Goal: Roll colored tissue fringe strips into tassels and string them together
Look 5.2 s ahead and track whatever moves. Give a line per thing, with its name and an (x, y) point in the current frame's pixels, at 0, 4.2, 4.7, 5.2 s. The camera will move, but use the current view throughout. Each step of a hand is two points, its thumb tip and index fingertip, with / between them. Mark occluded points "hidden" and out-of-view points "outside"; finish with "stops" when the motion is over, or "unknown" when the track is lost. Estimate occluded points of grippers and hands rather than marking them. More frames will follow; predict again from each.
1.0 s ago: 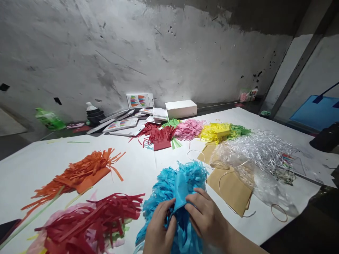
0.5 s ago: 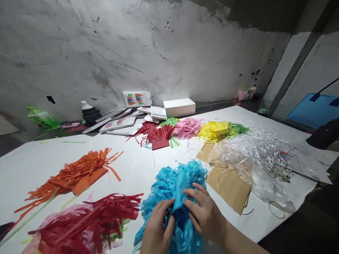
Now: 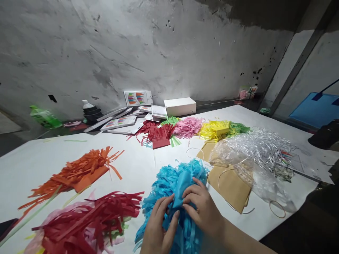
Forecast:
thick folded stack of blue tissue fringe: (175, 198) (129, 150) stops
loose bunch of blue tissue fringe sheets: hidden (210, 227) (230, 203) (181, 234)
left hand: (175, 211)/(175, 197) (193, 203)/(200, 217) (230, 240)/(227, 222) (142, 243)/(141, 222)
right hand: (184, 202)/(182, 208) (232, 227)/(222, 219) (254, 177)/(248, 169) (198, 235)/(190, 225)

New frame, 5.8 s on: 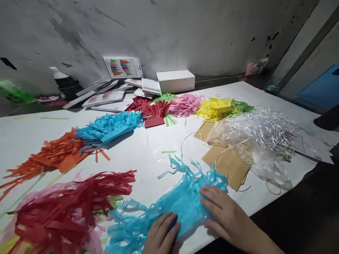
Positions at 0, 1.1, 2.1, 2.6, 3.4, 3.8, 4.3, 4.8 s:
loose bunch of blue tissue fringe sheets: (177, 205) (174, 210) (175, 207) (175, 203) (177, 210) (179, 211) (180, 215) (180, 216)
left hand: (174, 236)/(179, 224) (173, 238)/(181, 227) (164, 200)/(164, 210) (167, 217)/(178, 209) (166, 225)/(177, 219) (168, 222)/(179, 214) (164, 208)/(167, 214) (169, 205)/(172, 200)
right hand: (206, 218)/(197, 202) (193, 228)/(188, 216) (183, 208)/(183, 210) (182, 209)/(180, 210) (187, 215)/(191, 221) (187, 207)/(187, 211) (182, 193)/(187, 195) (185, 198)/(188, 205)

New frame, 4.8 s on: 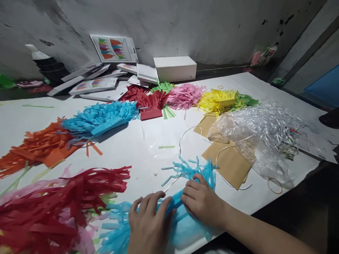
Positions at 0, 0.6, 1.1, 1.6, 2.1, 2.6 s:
left hand: (167, 204)/(170, 199) (167, 208)/(170, 210) (169, 207)/(174, 207) (169, 208)/(173, 209) (166, 201)/(170, 205) (176, 205)/(182, 201)

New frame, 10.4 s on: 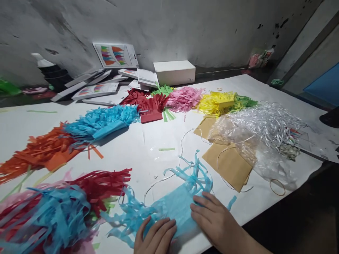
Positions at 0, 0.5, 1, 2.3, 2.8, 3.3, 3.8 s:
single blue tissue fringe sheet: (176, 209) (177, 199) (173, 199) (175, 208) (171, 208) (180, 213) (175, 213)
right hand: (199, 218)/(189, 217) (191, 184)/(188, 183) (184, 206)/(179, 208) (188, 201)/(190, 209) (184, 207)/(182, 214) (197, 203)/(194, 212) (187, 208)/(184, 214)

